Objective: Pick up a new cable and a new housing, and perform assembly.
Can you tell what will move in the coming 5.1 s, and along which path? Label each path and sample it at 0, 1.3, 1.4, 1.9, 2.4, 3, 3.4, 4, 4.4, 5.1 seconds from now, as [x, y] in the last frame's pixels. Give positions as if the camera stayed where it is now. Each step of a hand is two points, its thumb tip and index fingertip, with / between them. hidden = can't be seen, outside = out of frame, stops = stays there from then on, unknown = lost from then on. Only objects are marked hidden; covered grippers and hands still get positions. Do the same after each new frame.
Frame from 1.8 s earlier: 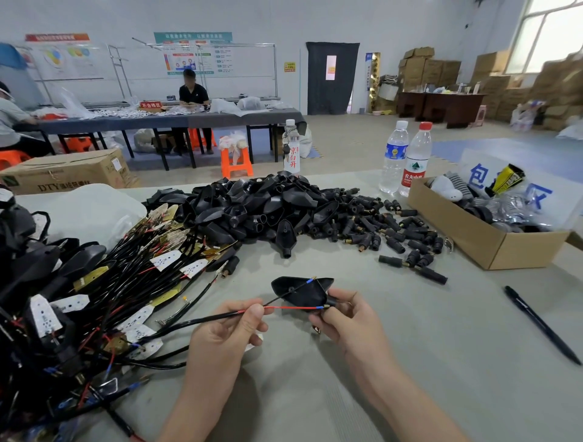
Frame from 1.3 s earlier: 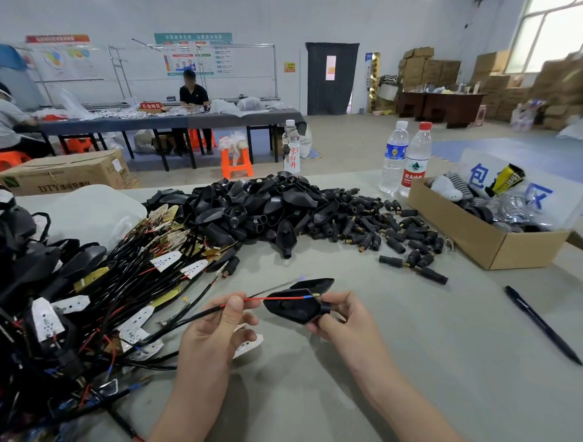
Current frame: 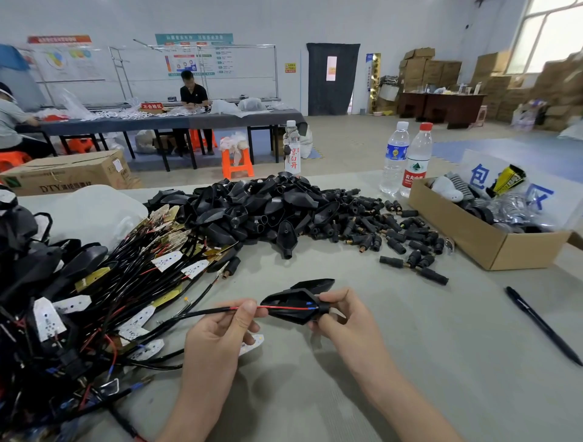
black cable with white LED board and red lead: [189, 315] [185, 317] [188, 317] [221, 298] [272, 301] [313, 298] [315, 302] [327, 303] [330, 303] [334, 300]
black plastic lamp housing: [293, 306] [275, 304] [275, 306] [292, 303] [289, 306] [288, 308] [279, 303] [281, 310] stops
left hand: [249, 304]/[260, 306] [250, 305]/[256, 304] [254, 307]/[259, 305] [212, 289]/[237, 298] [224, 296]/[235, 293] [230, 295]/[246, 302] [255, 308]/[260, 318] [252, 308]/[255, 302] [254, 308]/[260, 302] [258, 315]/[261, 303]
right hand: [318, 321]/[317, 306] [305, 306]/[299, 288] [303, 307]/[292, 293] [334, 288]/[324, 286] [327, 291]/[319, 291] [330, 288]/[323, 290] [313, 297]/[308, 296] [313, 302]/[307, 301] [309, 305]/[309, 301] [316, 301]/[311, 294]

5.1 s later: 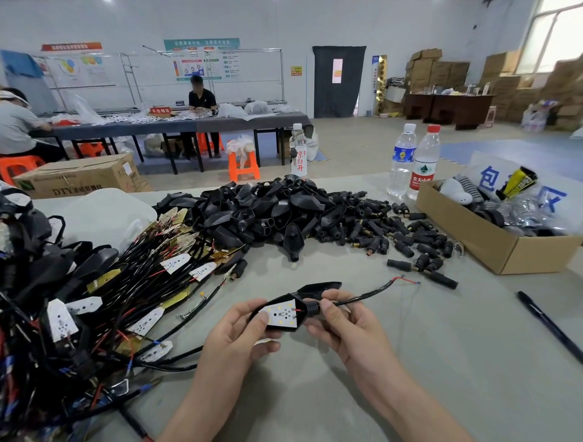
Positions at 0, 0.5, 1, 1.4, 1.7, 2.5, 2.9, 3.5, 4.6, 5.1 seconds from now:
black cable with white LED board and red lead: [342, 303] [340, 303] [324, 299] [316, 302] [281, 305] [252, 344] [240, 342] [237, 346] [244, 346] [243, 350]
black plastic lamp housing: [284, 313] [282, 311] [264, 306] [257, 306] [195, 308] [187, 323] [183, 323] [182, 326] [189, 323] [187, 325]
black cylindrical connector with brass thread: [400, 265] [400, 265] [400, 265] [400, 265] [400, 265] [400, 265] [397, 264] [345, 294] [337, 308] [310, 320]
left hand: [265, 318]/[268, 305] [261, 317]/[264, 304] [246, 310]/[249, 302] [235, 304]/[241, 300] [167, 302]/[171, 296] [274, 325]/[275, 324] [261, 318]/[259, 328] [270, 318]/[272, 320] [279, 327]/[280, 322] [280, 328]/[282, 320]
right hand: [323, 304]/[319, 297] [324, 303]/[319, 296] [333, 297]/[322, 291] [331, 297]/[317, 294] [353, 283]/[341, 281] [321, 309]/[309, 300] [410, 272]/[405, 253] [365, 295]/[349, 286] [355, 303]/[340, 297] [330, 311]/[329, 317]

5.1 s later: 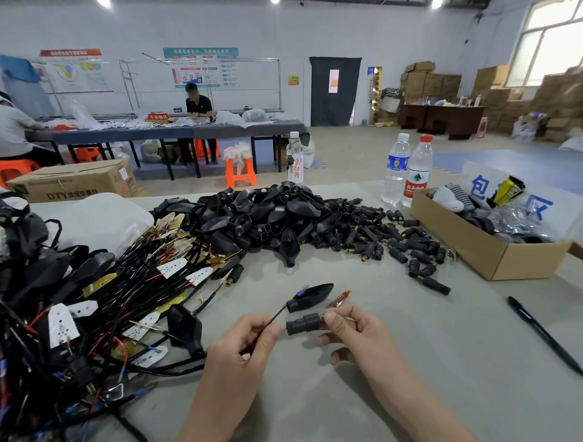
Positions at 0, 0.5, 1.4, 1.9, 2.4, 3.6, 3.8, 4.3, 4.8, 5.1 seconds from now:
black plastic lamp housing: [184, 328] [186, 327] [194, 324] [193, 320] [194, 320] [199, 322] [199, 323] [199, 323] stops
left hand: [276, 331]/[278, 324] [274, 338]/[284, 327] [262, 314]/[273, 331] [250, 307]/[254, 326] [248, 301]/[255, 323] [267, 310]/[274, 323] [274, 319]/[275, 327] [266, 316]/[274, 327] [278, 322]/[280, 321] [277, 330]/[278, 328]
right hand: [325, 315]/[324, 321] [333, 307]/[328, 315] [326, 309]/[323, 322] [325, 310]/[318, 323] [326, 310]/[313, 319] [323, 311]/[310, 312] [319, 312]/[308, 313] [321, 310]/[306, 312] [333, 298]/[314, 305] [329, 304]/[318, 305]

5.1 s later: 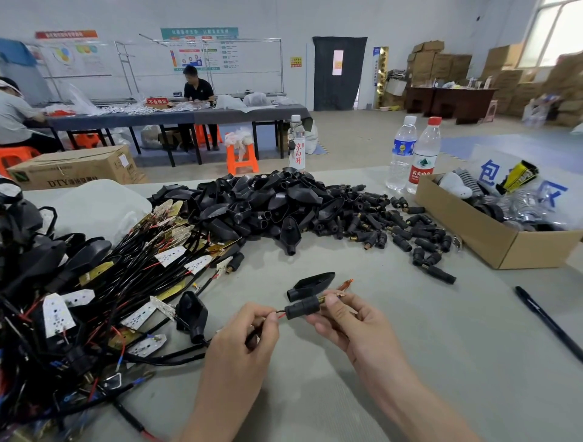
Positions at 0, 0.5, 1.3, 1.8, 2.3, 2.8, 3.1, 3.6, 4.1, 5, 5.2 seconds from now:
black cable with white LED board and red lead: [239, 346] [238, 340] [255, 327] [273, 319] [284, 321] [283, 318] [295, 310] [303, 315] [307, 314] [329, 301] [344, 298]
black plastic lamp housing: [191, 315] [194, 316] [201, 317] [206, 315] [192, 327] [193, 328] [202, 320] [195, 339] [196, 344] [243, 337] [252, 339]
black cylindrical connector with brass thread: [303, 307] [309, 302] [310, 306] [322, 300] [324, 307] [303, 312] [323, 301] [314, 309] [299, 316] [302, 313] [310, 310]
left hand: [276, 320]/[277, 319] [275, 320]/[279, 314] [278, 322]/[279, 317] [273, 325]/[278, 319] [270, 322]/[275, 315] [275, 323]/[279, 316] [269, 322]/[268, 318] [272, 322]/[272, 327] [274, 325]/[272, 328] [278, 328]/[276, 318] [279, 335]/[274, 315]
right hand: [330, 294]/[319, 295] [336, 290]/[324, 294] [336, 291]/[325, 298] [355, 283]/[345, 293] [354, 285]/[347, 295] [321, 305]/[319, 298] [345, 289]/[336, 291] [331, 298]/[325, 294] [325, 301]/[325, 302] [317, 304]/[313, 303] [330, 296]/[321, 303]

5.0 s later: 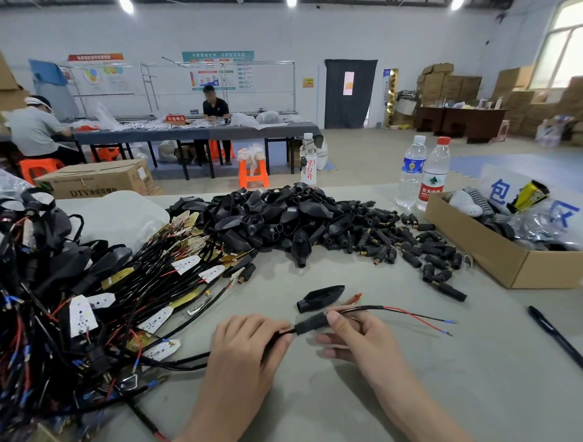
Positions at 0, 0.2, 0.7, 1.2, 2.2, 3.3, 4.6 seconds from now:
black cable with white LED board and red lead: [339, 313] [353, 310] [357, 307] [358, 307] [346, 315] [358, 313] [360, 314]
black plastic lamp housing: [255, 344] [263, 347] [253, 342] [260, 345] [271, 349] stops
black cylindrical connector with brass thread: [312, 324] [320, 321] [312, 320] [300, 329] [305, 331] [314, 328] [314, 332]
left hand: [289, 337]/[286, 328] [290, 344]/[285, 325] [272, 338]/[278, 327] [288, 342]/[288, 335] [288, 346]/[290, 338] [295, 347]/[294, 337] [296, 348]/[295, 337]
right hand: [327, 314]/[323, 314] [340, 308]/[330, 315] [345, 307]/[343, 305] [342, 307]/[341, 307] [331, 321]/[324, 317] [337, 311]/[333, 316] [330, 317]/[326, 320]

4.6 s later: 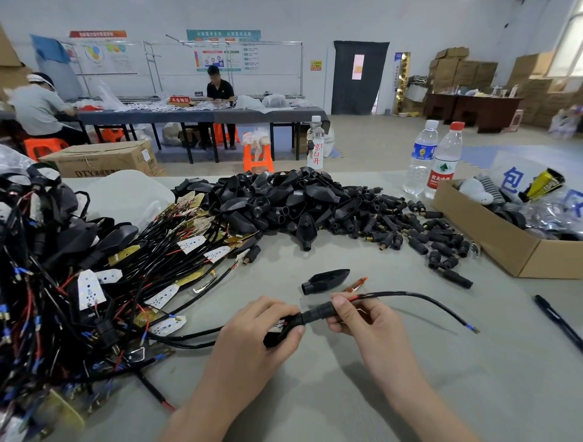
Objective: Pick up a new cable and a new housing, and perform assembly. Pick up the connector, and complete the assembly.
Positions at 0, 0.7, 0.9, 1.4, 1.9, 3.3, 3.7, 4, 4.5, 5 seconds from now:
black cable with white LED board and red lead: [366, 296] [376, 293] [374, 295] [368, 298] [367, 299] [366, 296] [364, 294] [362, 292] [235, 284] outside
black plastic lamp housing: [279, 330] [281, 331] [279, 330] [279, 334] [278, 333] [280, 326] [285, 313] [279, 301] [131, 263] outside
black cylindrical connector with brass thread: [319, 313] [320, 312] [318, 314] [318, 317] [316, 317] [312, 315] [320, 304] [317, 296] [176, 272] outside
left hand: [301, 327]/[301, 317] [303, 328]/[303, 320] [300, 326]/[299, 317] [301, 329]/[301, 320] [300, 328]/[299, 319] [305, 330]/[301, 305] [303, 327]/[294, 293] [295, 314]/[278, 277] [187, 265]/[214, 281] outside
right hand: [336, 299]/[331, 301] [339, 297]/[334, 305] [338, 300]/[332, 306] [336, 301]/[329, 311] [337, 301]/[332, 310] [347, 293]/[335, 302] [360, 289]/[341, 294] [361, 285]/[342, 290] [197, 274]/[180, 276] [59, 272]/[41, 266]

